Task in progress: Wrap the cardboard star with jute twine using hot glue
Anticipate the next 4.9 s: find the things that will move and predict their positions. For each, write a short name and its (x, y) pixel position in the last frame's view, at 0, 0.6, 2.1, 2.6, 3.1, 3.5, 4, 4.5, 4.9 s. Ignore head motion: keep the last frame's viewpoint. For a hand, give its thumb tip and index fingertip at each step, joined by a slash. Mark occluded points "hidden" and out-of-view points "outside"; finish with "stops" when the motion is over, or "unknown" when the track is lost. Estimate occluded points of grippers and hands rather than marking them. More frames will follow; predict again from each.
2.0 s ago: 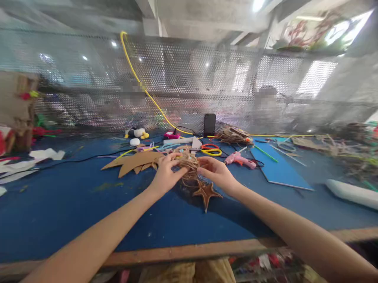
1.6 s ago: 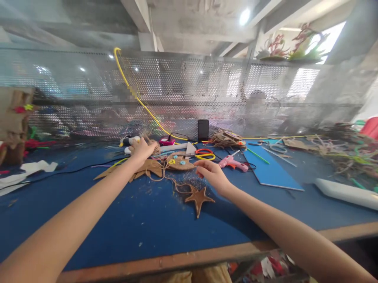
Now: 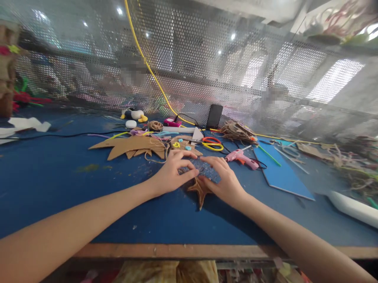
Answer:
left hand: (196, 171)/(193, 176) (186, 157)/(184, 168) (193, 167)/(194, 171) (193, 169)/(196, 169) (195, 170)/(193, 175) (195, 173)/(195, 176) (198, 174)/(198, 174) (187, 162)/(188, 169) (155, 121)/(158, 121)
right hand: (202, 174)/(198, 163) (214, 161)/(212, 159) (204, 173)/(202, 172) (206, 170)/(203, 170) (204, 172)/(199, 169) (208, 169)/(202, 167) (206, 174)/(201, 171) (212, 190)/(203, 182) (207, 190)/(205, 188)

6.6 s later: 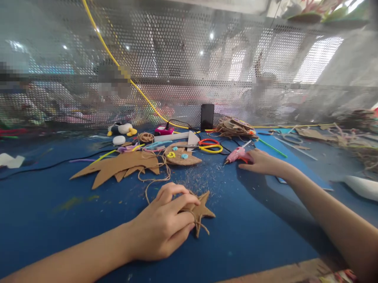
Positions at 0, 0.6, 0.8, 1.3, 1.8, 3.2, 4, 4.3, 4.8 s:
pink hot glue gun: (239, 155) (237, 150) (236, 146) (233, 150) (216, 171) (217, 170) (221, 167) (222, 166) (230, 152)
left hand: (190, 221)/(193, 226) (189, 216)/(191, 219) (188, 215)/(193, 215) (188, 215)/(196, 216) (188, 213)/(197, 214) (188, 214)/(197, 213) (188, 214)/(197, 213) (188, 214)/(197, 214) (186, 204)/(191, 206)
right hand: (241, 163)/(249, 164) (242, 154)/(245, 147) (244, 150)/(245, 143) (237, 156)/(240, 150) (225, 172)/(229, 174) (227, 167)/(230, 172) (230, 163)/(233, 169) (231, 162)/(229, 164) (235, 157)/(239, 138)

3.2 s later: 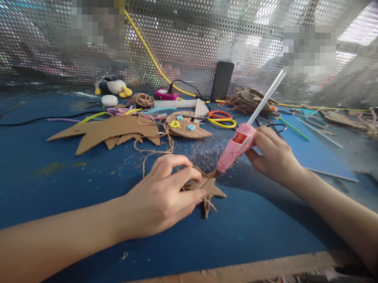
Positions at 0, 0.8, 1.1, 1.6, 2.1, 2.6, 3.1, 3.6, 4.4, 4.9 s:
small cardboard star: (207, 189) (207, 189) (207, 188) (207, 187) (203, 191) (201, 190) (208, 192) (214, 198) (210, 201) (211, 199)
pink hot glue gun: (237, 146) (241, 143) (243, 142) (249, 127) (248, 136) stops
left hand: (193, 194)/(205, 194) (194, 194)/(205, 194) (194, 194)/(204, 195) (193, 183)/(199, 186) (191, 170)/(195, 173) (178, 175)/(189, 168) (190, 185)/(190, 183) (198, 215)/(194, 206) (196, 181)/(197, 183) (194, 177)/(195, 180)
right hand: (245, 145)/(250, 151) (249, 141)/(253, 148) (251, 139)/(250, 141) (251, 134)/(263, 110) (220, 166)/(209, 162) (225, 126)/(219, 123) (233, 151)/(227, 148) (231, 160)/(227, 161) (216, 186)/(211, 189) (214, 186)/(210, 186)

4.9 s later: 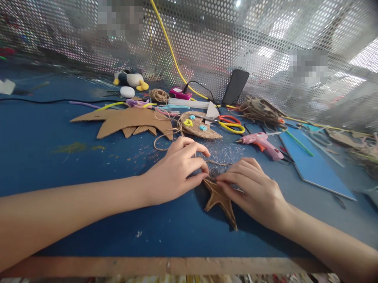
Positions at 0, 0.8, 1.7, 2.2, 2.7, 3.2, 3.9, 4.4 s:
left hand: (205, 172)/(205, 176) (198, 177)/(204, 174) (199, 174)/(201, 177) (200, 173)/(201, 177) (200, 175)/(205, 174) (199, 176)/(207, 181) (201, 177)/(208, 178) (202, 176)/(205, 177)

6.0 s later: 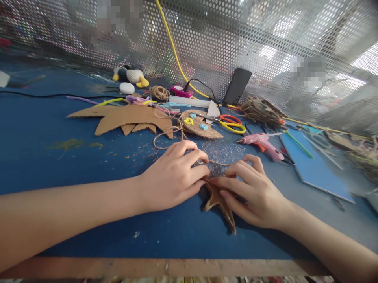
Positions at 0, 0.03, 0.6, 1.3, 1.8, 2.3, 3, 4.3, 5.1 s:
small cardboard star: (217, 197) (217, 197) (223, 196) (209, 193) (210, 194) (210, 194) stops
pink hot glue gun: (260, 143) (260, 143) (260, 143) (260, 143) (260, 143) (260, 143) (260, 143) (257, 139) (268, 132)
left hand: (203, 178)/(204, 176) (203, 178)/(204, 176) (210, 205)/(211, 194) (210, 198)/(201, 185) (210, 196)/(213, 181) (210, 197)/(215, 181) (208, 196)/(215, 183) (208, 195)/(214, 183) (209, 196)/(210, 181)
right hand: (226, 188)/(213, 182) (226, 189)/(213, 183) (237, 182)/(224, 175) (230, 189)/(227, 184) (228, 189)/(225, 185) (230, 179)/(226, 178) (228, 176)/(224, 176) (255, 145)/(261, 150) (265, 140)/(272, 136)

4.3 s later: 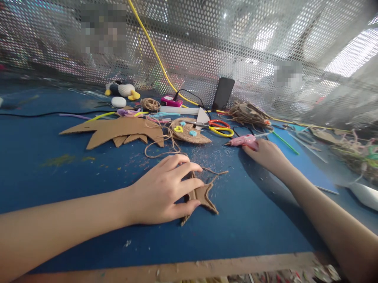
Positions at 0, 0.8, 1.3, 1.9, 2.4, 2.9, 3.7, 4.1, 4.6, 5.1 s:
pink hot glue gun: (245, 141) (250, 135) (230, 160) (226, 158) (225, 159) (226, 159) (229, 158) (229, 158) (232, 157) (236, 155)
left hand: (197, 199)/(203, 186) (199, 200)/(199, 185) stops
right hand: (244, 147)/(250, 151) (249, 142)/(255, 138) (232, 163)/(237, 162) (230, 162)/(237, 165) (231, 161)/(236, 167) (234, 160)/(236, 166) (236, 158)/(236, 162) (238, 157)/(237, 161) (241, 157)/(240, 162) (243, 156)/(241, 154)

